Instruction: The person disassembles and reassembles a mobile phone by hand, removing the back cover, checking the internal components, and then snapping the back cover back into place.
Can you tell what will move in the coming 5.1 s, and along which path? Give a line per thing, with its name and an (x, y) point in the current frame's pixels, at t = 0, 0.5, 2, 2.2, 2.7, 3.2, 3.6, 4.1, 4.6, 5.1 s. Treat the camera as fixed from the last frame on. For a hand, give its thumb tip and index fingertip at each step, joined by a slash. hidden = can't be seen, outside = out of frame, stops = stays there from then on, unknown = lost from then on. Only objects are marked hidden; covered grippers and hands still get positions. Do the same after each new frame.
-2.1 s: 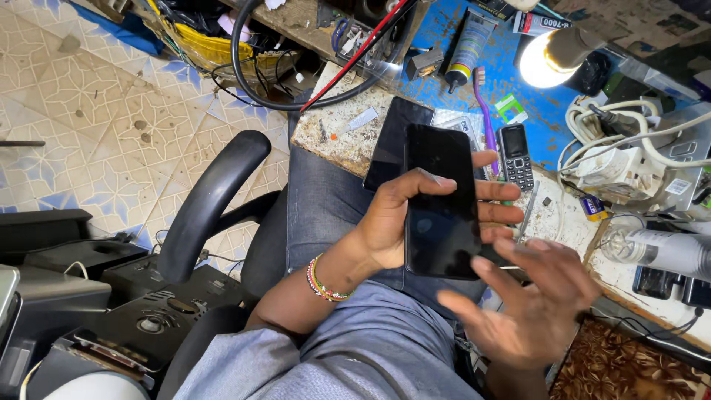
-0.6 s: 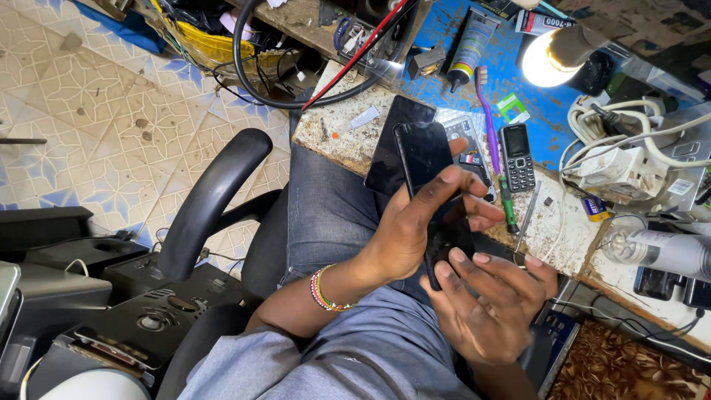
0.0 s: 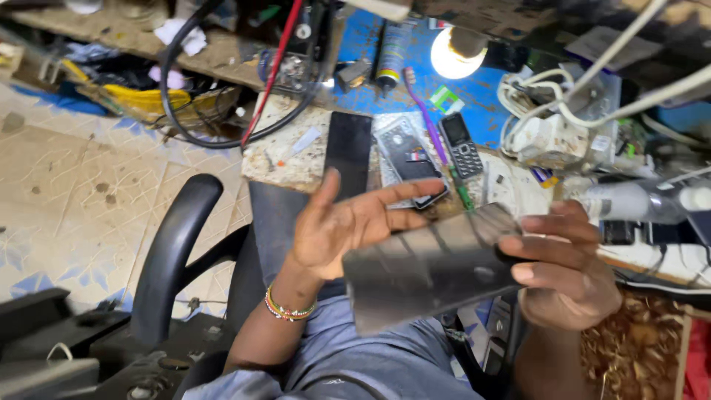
black smartphone: (435, 268) (413, 231) (368, 234) (384, 250) (381, 257) (381, 270) (397, 271) (395, 267) (393, 270) (380, 264)
left hand: (334, 177)/(439, 190) (423, 223)/(421, 205) (386, 201)/(403, 178) (407, 217)/(416, 207) (405, 227)/(418, 206) (400, 237)/(424, 219) (430, 270)/(444, 240) (422, 245)/(437, 219) (414, 232)/(429, 209) (398, 224)/(409, 200)
right hand: (539, 286)/(514, 272) (474, 249)/(444, 222) (417, 301)/(401, 220) (421, 275)/(414, 180) (417, 289)/(416, 198) (458, 266)/(453, 239) (445, 242)/(430, 229) (441, 237)/(427, 209) (439, 266)/(430, 200) (419, 303)/(422, 251)

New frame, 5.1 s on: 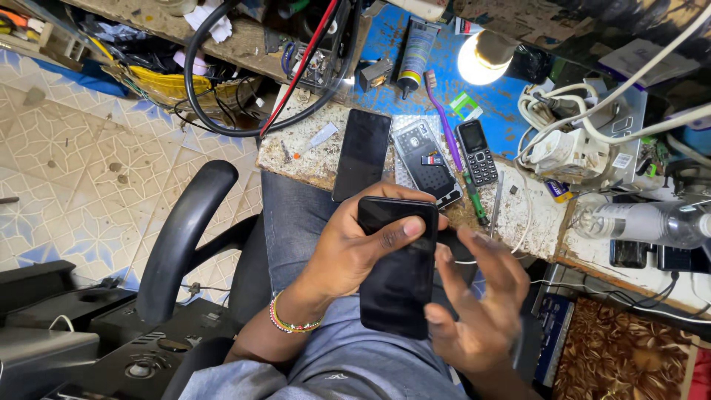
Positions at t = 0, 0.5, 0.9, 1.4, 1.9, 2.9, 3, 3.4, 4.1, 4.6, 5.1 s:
black smartphone: (397, 266) (422, 266) (430, 265) (431, 269) (430, 278) (423, 281) (429, 277) (430, 282) (423, 271) (400, 262) (400, 262)
left hand: (420, 227)/(431, 205) (450, 267)/(458, 240) (450, 282)/(461, 216) (449, 293)/(444, 189) (448, 291)/(457, 202) (448, 301)/(464, 210) (444, 301)/(458, 209) (444, 302)/(460, 218) (444, 293)/(459, 225) (413, 259)/(423, 226) (390, 242)/(397, 218)
right hand: (433, 308)/(439, 256) (483, 266)/(471, 216) (457, 269)/(457, 243) (455, 276)/(454, 257) (446, 288)/(440, 266) (438, 294)/(433, 269) (435, 306)/(443, 263) (456, 292)/(452, 271) (471, 286)/(467, 259) (426, 285)/(423, 278) (423, 290)/(426, 267)

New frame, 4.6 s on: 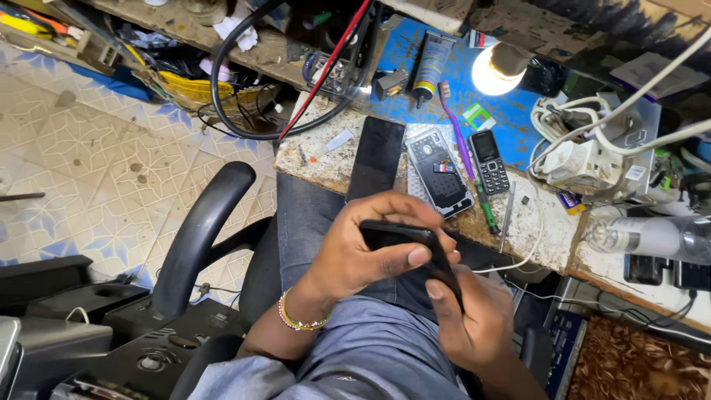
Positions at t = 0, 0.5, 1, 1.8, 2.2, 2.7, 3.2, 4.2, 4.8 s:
black smartphone: (413, 261) (413, 261) (417, 262) (409, 253) (415, 254) (418, 257) (398, 243) (435, 261) (467, 249)
left hand: (428, 256)/(438, 226) (404, 241)/(412, 218) (413, 246)/(424, 226) (420, 237)/(430, 218) (431, 248)/(442, 226) (448, 266)/(456, 249) (365, 224)/(370, 198) (412, 284)/(418, 238) (444, 253)/(445, 236)
right hand: (437, 286)/(434, 280) (435, 290)/(438, 268) (440, 278)/(441, 257) (446, 267)/(437, 248) (449, 269)/(438, 250) (459, 269)/(447, 217) (440, 288)/(436, 255) (457, 283)/(458, 262) (504, 263)/(525, 248)

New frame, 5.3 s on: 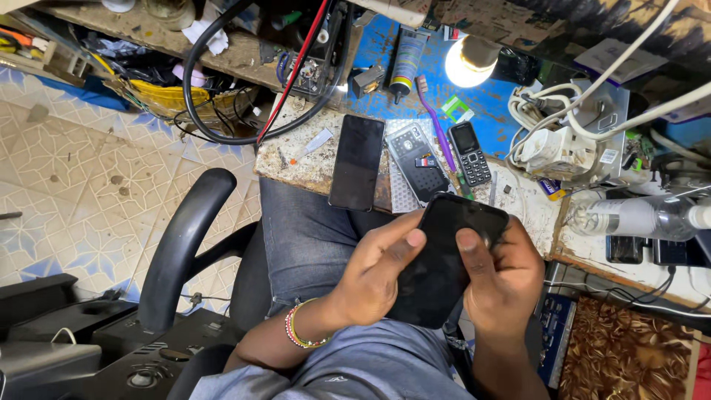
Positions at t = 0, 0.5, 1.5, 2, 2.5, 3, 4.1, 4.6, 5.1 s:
black smartphone: (442, 261) (411, 222) (415, 228) (413, 228) (415, 230) (419, 235) (417, 243) (420, 251) (429, 259)
left hand: (422, 231)/(449, 213) (379, 196)/(391, 215) (374, 203)/(401, 225) (369, 203)/(389, 223) (371, 206)/(397, 228) (366, 230)/(369, 223) (365, 248)/(370, 224) (368, 258)/(379, 233) (374, 270)/(457, 245)
right hand: (464, 234)/(469, 225) (398, 292)/(402, 241) (440, 259)/(406, 250) (436, 264)/(406, 259) (416, 287)/(402, 252) (411, 298)/(412, 231) (457, 328)/(452, 259) (435, 292)/(462, 219) (476, 321)/(486, 272)

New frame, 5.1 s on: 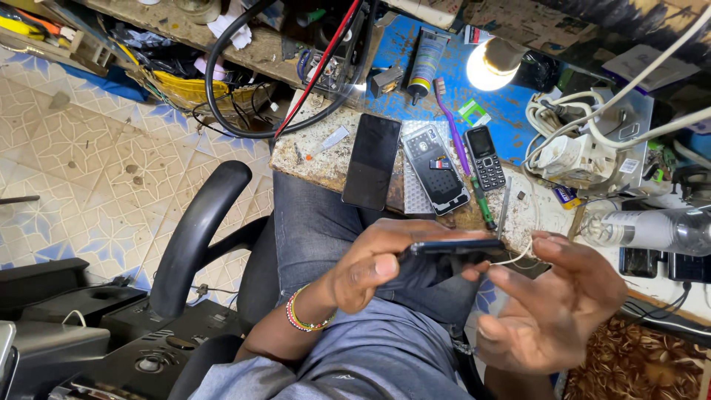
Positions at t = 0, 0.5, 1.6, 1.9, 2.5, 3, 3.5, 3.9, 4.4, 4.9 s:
black smartphone: (450, 254) (452, 281) (447, 258) (395, 219) (443, 224) (450, 230) (449, 233) (452, 236) (457, 244) (452, 236)
green-handled screwdriver: (481, 201) (481, 201) (481, 201) (481, 201) (533, 205) (532, 230) (528, 224) (522, 217) (536, 212) (537, 209)
left hand: (397, 262)/(476, 243) (403, 291)/(488, 263) (438, 278)/(476, 258) (408, 211)/(431, 202) (457, 221)/(474, 215) (467, 238)/(485, 229) (465, 243)/(485, 233) (466, 244)/(487, 237) (472, 253)/(495, 247) (471, 241)/(490, 237)
right hand: (493, 318)/(503, 272) (485, 286)/(492, 283) (484, 251)/(505, 226) (523, 220)/(526, 207) (533, 246)/(534, 229) (528, 270)/(544, 269) (526, 271)/(541, 268) (529, 266)/(535, 260) (539, 272)/(549, 264) (551, 262)/(550, 252)

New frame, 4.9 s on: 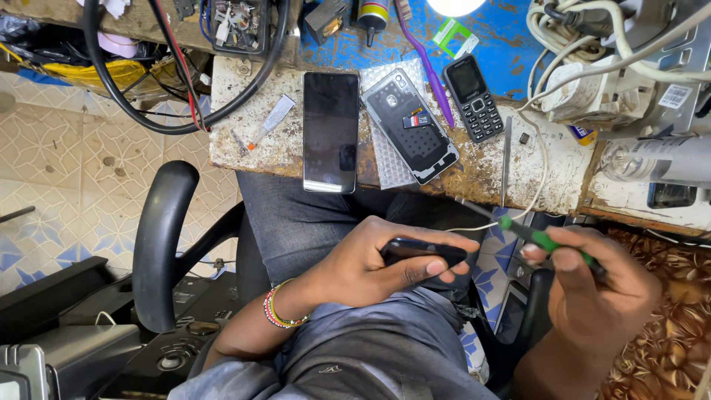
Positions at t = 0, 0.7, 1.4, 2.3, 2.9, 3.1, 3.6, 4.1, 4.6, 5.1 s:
black smartphone: (423, 253) (425, 265) (418, 282) (412, 286) (410, 282) (408, 280) (423, 288) (428, 299) (408, 312) (412, 329)
green-handled screwdriver: (530, 234) (495, 132) (485, 153) stops
left hand: (445, 265)/(473, 245) (433, 272)/(476, 252) (436, 319)/(447, 277) (423, 317)/(445, 284) (405, 307)/(430, 281) (404, 300)/(429, 271) (402, 307)/(439, 266) (393, 285)/(446, 256) (386, 311)/(421, 273) (397, 328)/(438, 304)
right hand: (559, 251)/(559, 232) (483, 173)/(493, 143) (425, 292)/(413, 281) (423, 298)/(418, 305) (414, 300)/(421, 308) (410, 302)/(420, 309) (420, 314)/(408, 294) (460, 318)/(451, 283) (430, 323)/(420, 299) (442, 342)/(431, 317)

